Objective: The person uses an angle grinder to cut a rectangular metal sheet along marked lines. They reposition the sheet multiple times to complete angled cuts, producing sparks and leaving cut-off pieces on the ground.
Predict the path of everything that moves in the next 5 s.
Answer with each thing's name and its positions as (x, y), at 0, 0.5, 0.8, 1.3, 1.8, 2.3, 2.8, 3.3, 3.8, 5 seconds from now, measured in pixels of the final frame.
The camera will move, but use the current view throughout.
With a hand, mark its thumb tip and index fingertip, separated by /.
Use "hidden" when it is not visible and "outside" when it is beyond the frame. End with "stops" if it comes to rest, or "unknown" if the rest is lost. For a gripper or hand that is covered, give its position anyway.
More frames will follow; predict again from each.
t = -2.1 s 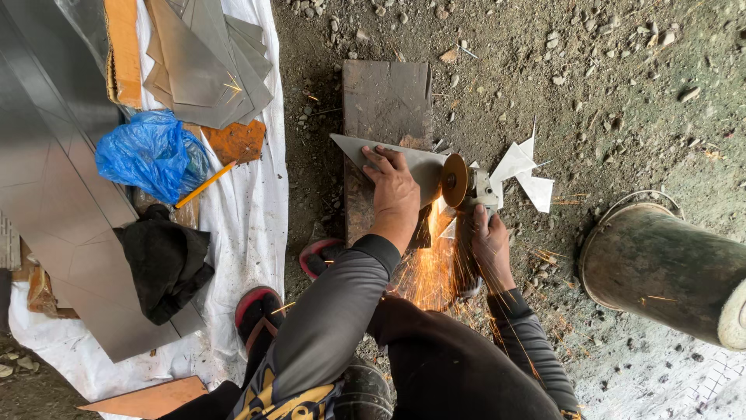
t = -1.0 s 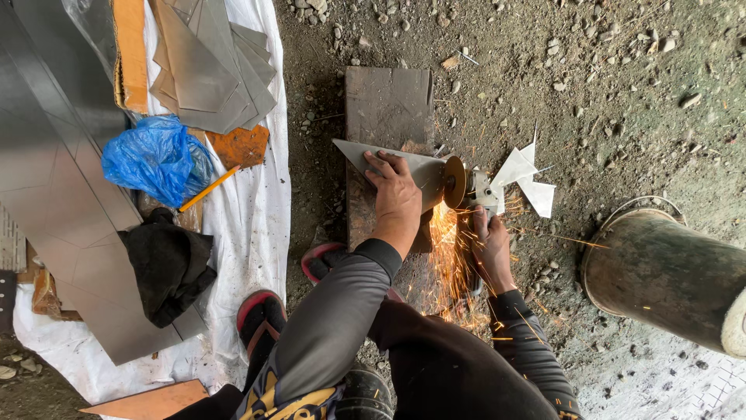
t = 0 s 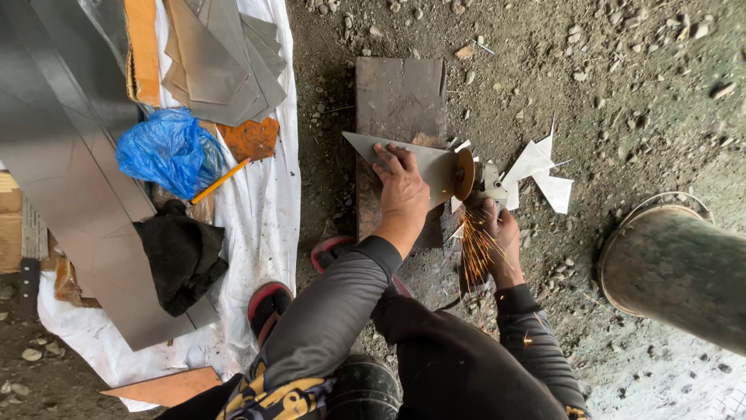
angle grinder: (479, 201) (489, 245) (488, 259) (484, 264) (487, 266) (493, 262) (508, 239) (564, 240) (633, 342) (650, 404)
triangular metal piece: (417, 166) (387, 181) (388, 185) (386, 186) (373, 172) (274, 109) (243, 29) stops
long rectangular metal sheet: (72, 192) (72, 192) (72, 192) (72, 192) (72, 192) (72, 192) (72, 192) (42, 283) (117, 255) outside
left hand: (411, 183)/(399, 162) (366, 170)/(340, 166) (354, 159)/(345, 150) (366, 158)/(364, 160) (321, 166)/(327, 175) (211, 78)/(215, 75) (83, 111)/(42, 51) (127, 352)/(109, 338) (167, 329)/(147, 337) outside
right hand: (490, 200)/(482, 211) (509, 237)/(490, 243) (516, 252)/(486, 256) (515, 259)/(484, 260) (518, 262)/(492, 253) (524, 257)/(499, 257) (527, 258)/(507, 255) (407, 378)/(401, 364) (420, 403)/(415, 372) outside/(656, 376)

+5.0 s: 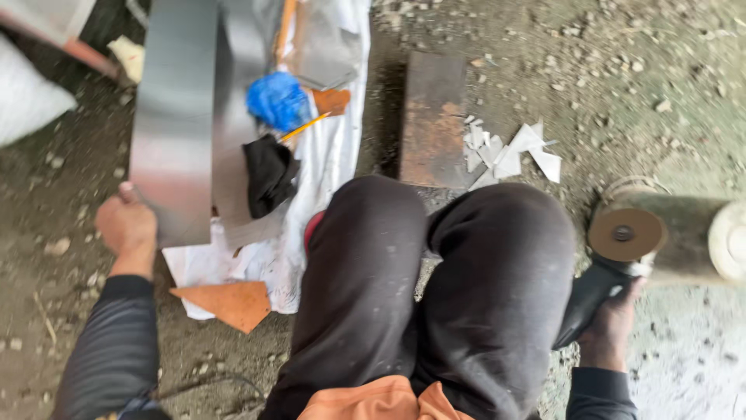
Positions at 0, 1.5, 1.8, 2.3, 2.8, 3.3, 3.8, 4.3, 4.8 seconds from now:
angle grinder: (608, 271) (578, 336) (554, 263) (517, 178) (515, 180) (517, 176) (513, 184) (513, 177) (511, 176)
long rectangular metal sheet: (174, 117) (455, 137) (466, 142) (463, 138) (474, 137) (468, 137) stops
left hand: (125, 184)/(128, 207) (391, 156)/(375, 166) (396, 159)/(380, 167) (388, 159)/(376, 169) (446, 111)/(428, 122) (439, 121)/(421, 136) stops
right hand: (653, 277)/(611, 258) (611, 346)/(574, 339) (581, 269)/(553, 269) (542, 171)/(516, 178) (540, 168)/(515, 172) (542, 164)/(518, 172) (528, 173)/(516, 187) (528, 167)/(515, 184) (525, 167)/(515, 182)

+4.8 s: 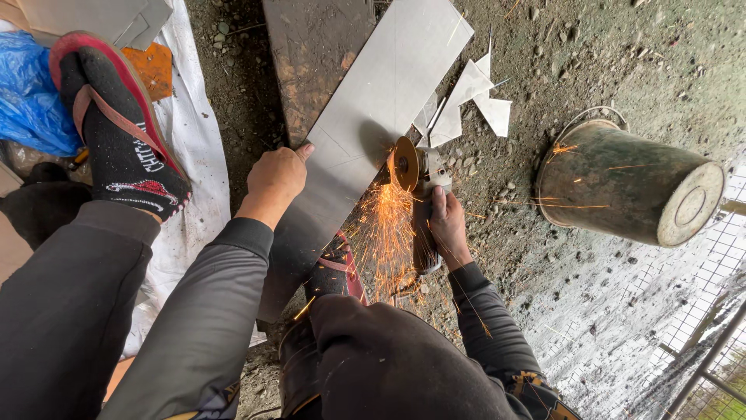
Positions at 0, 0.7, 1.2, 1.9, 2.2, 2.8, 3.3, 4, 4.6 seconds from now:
angle grinder: (423, 196) (424, 185) (426, 183) (425, 183) (425, 183) (426, 176) stops
right hand: (438, 188)/(430, 196) (440, 179)/(429, 191) (442, 177)/(430, 186) (440, 177)/(430, 188) (439, 175)/(429, 184) (442, 170)/(429, 181) (442, 166)/(432, 174) (439, 168)/(430, 180) (439, 167)/(426, 174)

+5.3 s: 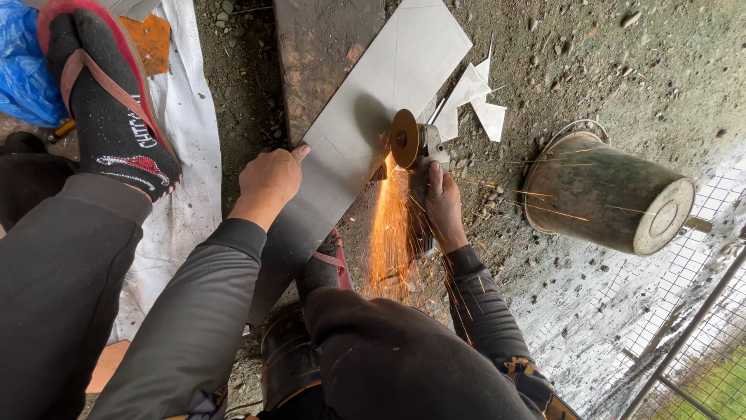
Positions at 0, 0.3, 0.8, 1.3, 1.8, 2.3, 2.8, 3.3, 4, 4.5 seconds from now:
angle grinder: (420, 171) (420, 170) (420, 167) (418, 171) (418, 172) (418, 170) (417, 170) (419, 165) (420, 162) (424, 155)
right hand: (436, 165)/(424, 180) (436, 162)/(424, 181) (438, 161)/(422, 173) (435, 165)/(422, 176) (432, 165)/(423, 178) (434, 164)/(422, 172) (433, 162)/(423, 179) (435, 158)/(427, 175) (437, 154)/(423, 172) (439, 147)/(428, 165)

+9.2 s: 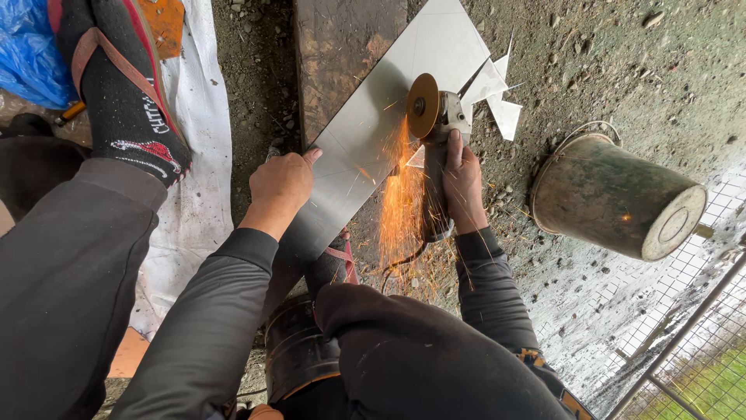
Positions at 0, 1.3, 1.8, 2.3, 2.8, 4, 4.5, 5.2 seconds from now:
angle grinder: (438, 142) (436, 142) (441, 132) (440, 135) (440, 135) (438, 130) (440, 127) (445, 116)
right hand: (457, 134)/(436, 155) (454, 131)/(436, 151) (459, 123)/(437, 138) (459, 124)/(436, 139) (460, 123)/(440, 147) (457, 118)/(440, 139) (458, 114)/(440, 132) (464, 104)/(439, 124)

